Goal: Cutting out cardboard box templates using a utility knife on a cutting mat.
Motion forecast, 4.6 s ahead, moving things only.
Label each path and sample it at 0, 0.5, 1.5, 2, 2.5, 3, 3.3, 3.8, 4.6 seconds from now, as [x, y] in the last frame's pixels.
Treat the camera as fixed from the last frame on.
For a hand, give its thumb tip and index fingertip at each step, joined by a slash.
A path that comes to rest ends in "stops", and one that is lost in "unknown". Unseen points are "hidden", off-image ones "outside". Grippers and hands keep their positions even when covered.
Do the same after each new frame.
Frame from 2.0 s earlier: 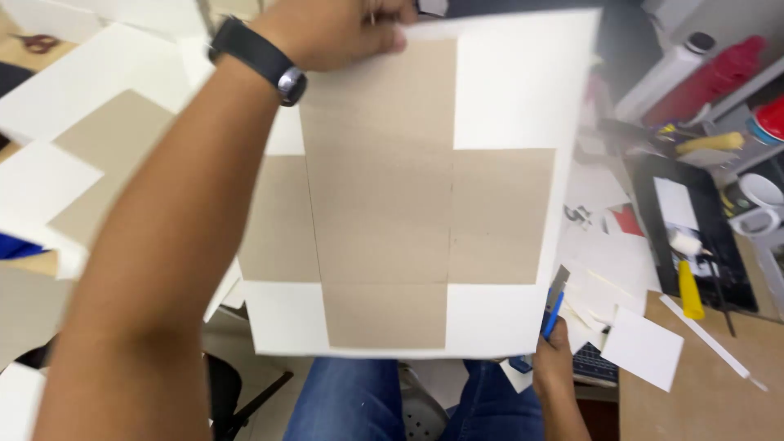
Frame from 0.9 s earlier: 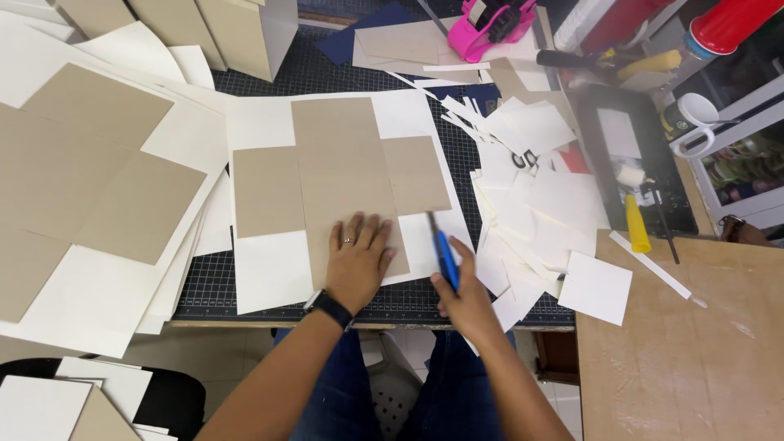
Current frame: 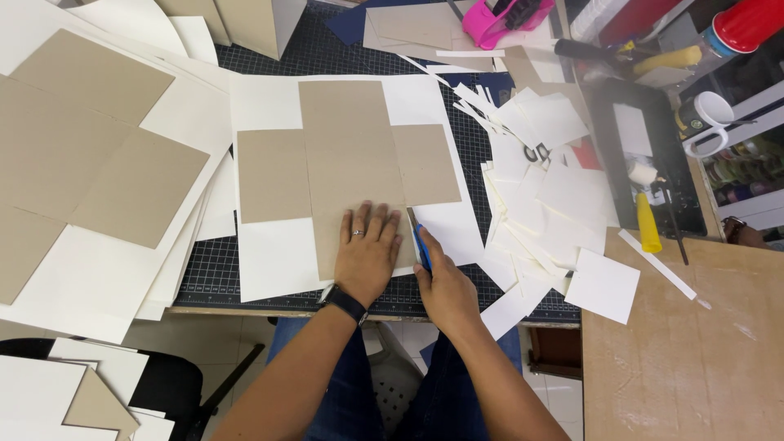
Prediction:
cross-shaped cardboard template on white sheet: [353, 170] [353, 170] [353, 170] [353, 170] [352, 174] [378, 160] stops
blue utility knife: [421, 243] [419, 242] [424, 274] [438, 318] [464, 306] [423, 258] [379, 251] [372, 248] [368, 244]
left hand: [400, 239]/[398, 215] [400, 240]/[397, 216] [401, 241]/[396, 214] [402, 239]/[396, 214] [346, 268]/[333, 244] [379, 244]/[381, 221] [347, 226]/[345, 206] stops
right hand: [418, 265]/[423, 226] [417, 264]/[422, 227] [426, 308]/[425, 269] [436, 345]/[435, 299] [452, 324]/[469, 282] [408, 280]/[426, 243] [373, 269]/[380, 234] [368, 266]/[372, 232] [375, 266]/[371, 239]

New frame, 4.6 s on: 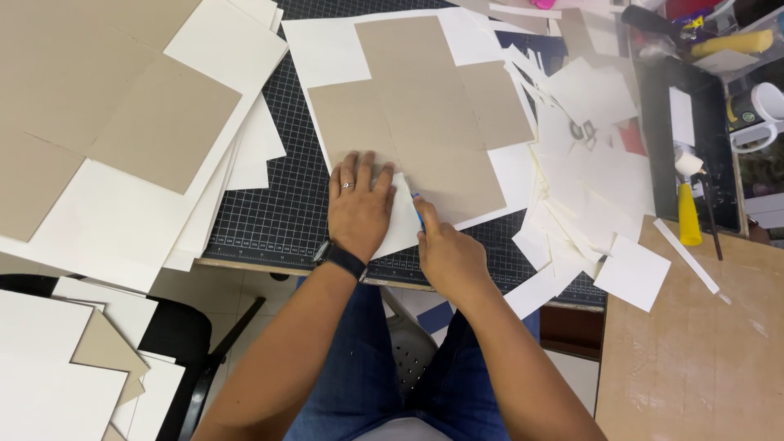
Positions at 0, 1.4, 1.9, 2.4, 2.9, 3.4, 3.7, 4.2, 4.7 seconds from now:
cross-shaped cardboard template on white sheet: [429, 116] [429, 116] [434, 118] [425, 145] [414, 130] stops
blue utility knife: [418, 211] [445, 274] [485, 271] [524, 237] [530, 149] [483, 224] [473, 219] [465, 214] [467, 254]
left hand: [393, 190]/[389, 168] [394, 187]/[390, 166] [379, 144]/[373, 125] [364, 150]/[343, 121] [386, 239]/[369, 206] [442, 212]/[446, 191] stops
right hand: [425, 234]/[420, 205] [447, 302]/[445, 263] [471, 292]/[494, 248] [511, 228]/[526, 224] [514, 152]/[536, 140] [469, 239]/[487, 201] [463, 236]/[478, 197] [461, 240]/[468, 200] [464, 285]/[469, 241]

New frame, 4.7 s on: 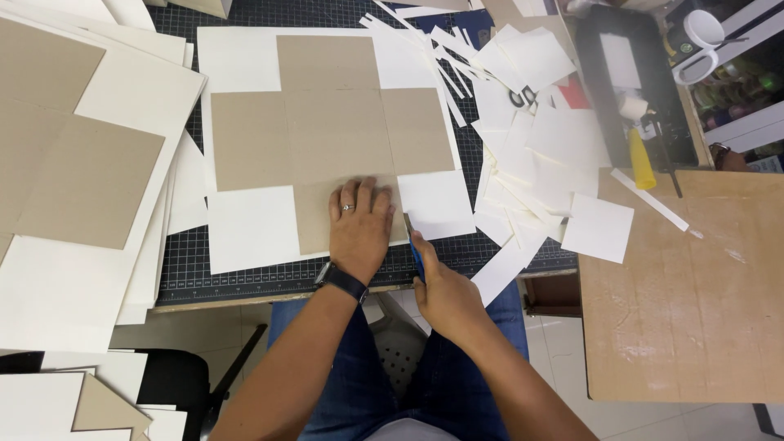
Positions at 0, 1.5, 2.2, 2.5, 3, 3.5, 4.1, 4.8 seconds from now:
cross-shaped cardboard template on white sheet: [338, 135] [338, 135] [337, 139] [337, 145] [343, 151] stops
blue utility knife: [415, 251] [475, 183] [462, 164] [468, 161] [607, 144] [467, 143] [463, 139] [466, 166]
white square paper offcut: hidden [437, 212] [436, 219] [438, 225] [531, 154] [528, 148] stops
left hand: [392, 212]/[386, 193] [409, 175]/[407, 162] [408, 111]/[410, 90] [412, 118]/[411, 97] [430, 147]/[432, 128] [437, 150]/[432, 129] stops
right hand: [418, 283]/[416, 238] [447, 221]/[483, 195] [452, 204]/[468, 170] [468, 197]/[473, 168] [571, 148]/[597, 150] [463, 158]/[472, 126] [460, 158]/[466, 129] [467, 186]/[468, 160]

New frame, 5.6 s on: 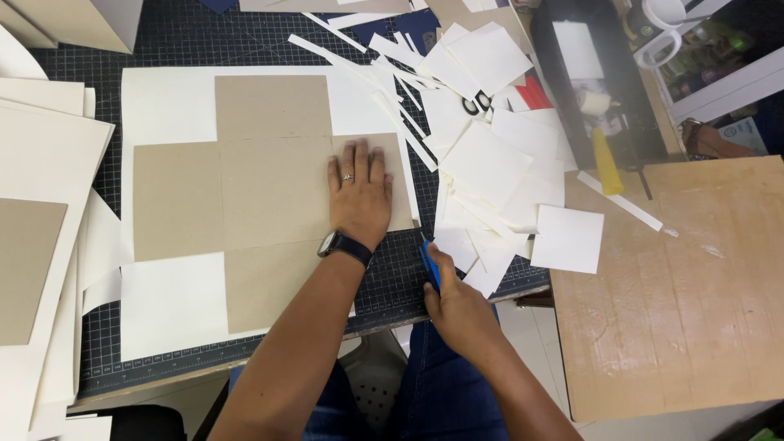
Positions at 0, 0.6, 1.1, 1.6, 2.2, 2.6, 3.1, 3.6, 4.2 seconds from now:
cross-shaped cardboard template on white sheet: [277, 191] [277, 191] [275, 196] [297, 183] [295, 173] stops
blue utility knife: [430, 262] [451, 243] [400, 255] [383, 212] [323, 286] [318, 286] [313, 276] [331, 292] [364, 320]
left hand: [390, 178]/[379, 152] [373, 182]/[376, 162] [254, 316]/[241, 289] [342, 292]/[343, 267] [279, 246]/[275, 223] stops
right hand: [430, 291]/[430, 255] [443, 273]/[449, 234] [390, 259]/[408, 217] [367, 219]/[387, 181] [325, 312]/[315, 267] [322, 311]/[312, 268] [329, 301]/[318, 265] [350, 324]/[338, 284] [379, 353]/[366, 308]

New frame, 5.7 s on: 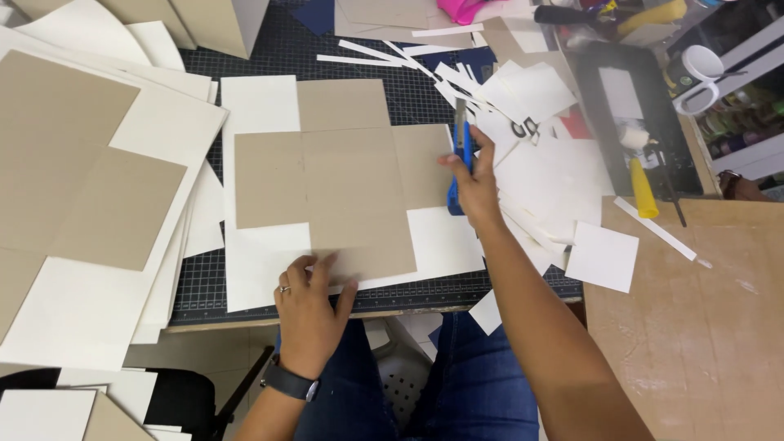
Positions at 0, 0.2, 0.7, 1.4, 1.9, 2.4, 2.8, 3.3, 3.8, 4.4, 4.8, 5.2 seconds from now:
blue utility knife: [461, 157] [441, 206] [426, 246] [420, 247] [427, 286] [437, 324] [460, 290] [520, 266] [471, 149] [461, 146] [460, 152] [468, 178]
white square paper offcut: hidden hidden hidden hidden [446, 237] [450, 247] [451, 244] [532, 177] stops
left hand: [352, 283]/[331, 255] [379, 266]/[370, 240] [400, 246]/[399, 227] [404, 245]/[399, 226] [402, 245]/[398, 227] [402, 241]/[398, 225] [401, 242]/[399, 225] [422, 189]/[423, 176] [438, 160]/[433, 146] stops
right hand: [452, 158]/[471, 131] [434, 220]/[445, 189] [425, 269]/[429, 234] [423, 270]/[421, 240] [429, 318]/[428, 281] [437, 350]/[439, 310] [461, 313]/[463, 275] [513, 286]/[522, 253] [466, 165]/[471, 137] [461, 158]/[462, 134] [463, 169]/[461, 146] [471, 198]/[469, 175]

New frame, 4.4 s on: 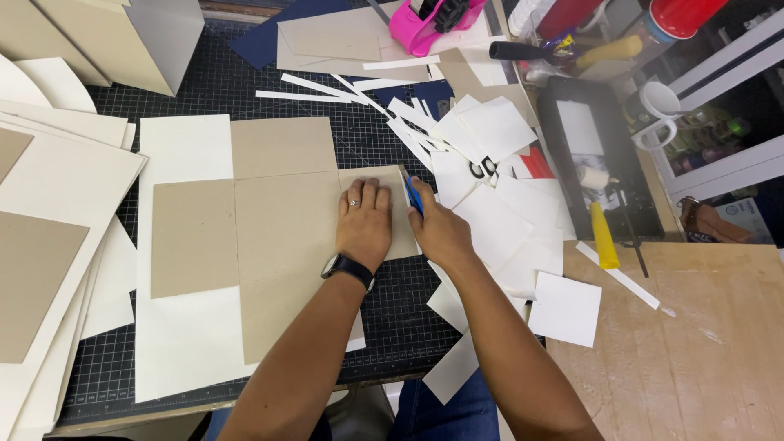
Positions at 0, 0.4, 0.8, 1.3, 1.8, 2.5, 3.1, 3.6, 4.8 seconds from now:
cross-shaped cardboard template on white sheet: [290, 228] [290, 228] [290, 228] [290, 228] [290, 228] [290, 228] [320, 215] [326, 210] [326, 210]
blue utility knife: [413, 195] [411, 202] [419, 232] [432, 275] [439, 304] [462, 279] [386, 340] [326, 325] [328, 320]
thin white paper strip: hidden hidden hidden [409, 202] [429, 219] hidden hidden hidden hidden
left hand: [390, 206]/[386, 191] [393, 206]/[386, 193] [393, 207]/[386, 192] [393, 205]/[386, 193] [392, 204]/[386, 190] [303, 267]/[304, 254] [342, 320]/[347, 302] [293, 283]/[291, 265] [293, 283]/[291, 266]
right hand: [413, 209]/[414, 181] [414, 221]/[413, 194] [422, 256]/[420, 228] [432, 302]/[430, 271] [437, 326]/[439, 289] [457, 301]/[461, 272] [377, 360]/[392, 311] [322, 347]/[328, 301] [337, 350]/[334, 311]

